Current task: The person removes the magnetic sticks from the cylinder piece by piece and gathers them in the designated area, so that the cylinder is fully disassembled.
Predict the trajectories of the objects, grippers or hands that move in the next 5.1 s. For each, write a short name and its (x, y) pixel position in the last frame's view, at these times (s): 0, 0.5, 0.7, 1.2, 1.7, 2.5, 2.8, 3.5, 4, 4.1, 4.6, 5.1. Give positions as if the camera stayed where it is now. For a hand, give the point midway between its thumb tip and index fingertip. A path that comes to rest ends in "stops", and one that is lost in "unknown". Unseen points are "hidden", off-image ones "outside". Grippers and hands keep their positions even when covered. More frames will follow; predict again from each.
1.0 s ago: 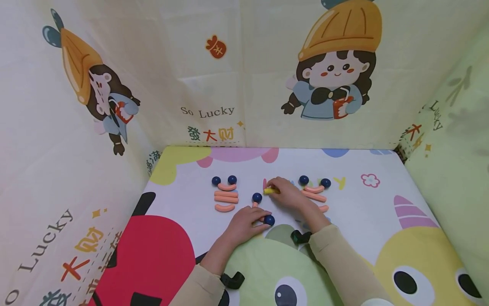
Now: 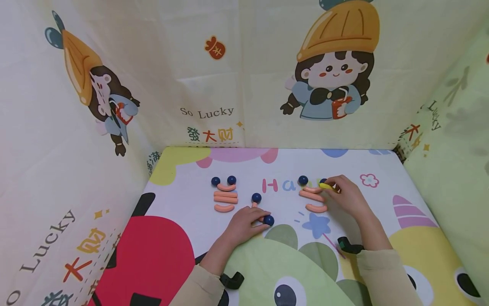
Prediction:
yellow curved magnetic stick: (327, 187) (339, 194) (339, 194) (336, 194) (342, 198) stops
dark blue magnetic ball: (268, 220) (268, 220) (268, 220) (268, 220) (268, 220) (268, 220) (268, 220) (272, 217) (286, 210) (294, 207) (330, 197) (331, 198)
left hand: (270, 223) (270, 223) (270, 223) (270, 224) (266, 216) (259, 202) stops
right hand: (327, 189) (340, 196) (340, 196) (339, 192) (305, 199) (271, 222) (267, 223) (269, 222) (285, 214) (293, 210) (330, 197) (332, 198)

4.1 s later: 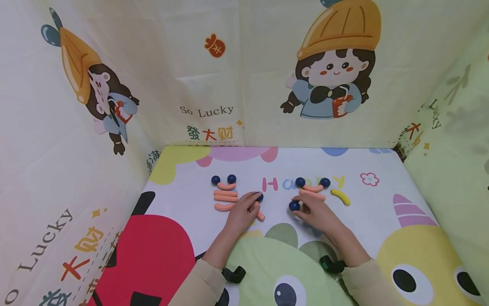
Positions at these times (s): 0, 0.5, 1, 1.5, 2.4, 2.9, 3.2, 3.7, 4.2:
dark blue magnetic ball: (294, 206) (330, 196) stops
dark blue magnetic ball: (259, 197) (259, 196) (258, 196) (258, 197) (259, 197) (259, 197) (260, 196) (265, 193) (270, 190)
pink curved magnetic stick: (260, 215) (260, 215) (260, 215) (260, 215) (258, 213) (259, 215) (260, 218) (239, 220) (228, 216)
left hand: (260, 201) (260, 200) (259, 200) (258, 200) (262, 215) (263, 217) (263, 219) (241, 222) (228, 217)
right hand: (294, 209) (330, 196) (333, 197) (305, 193) (258, 196) (257, 198) (258, 197) (263, 194) (268, 192)

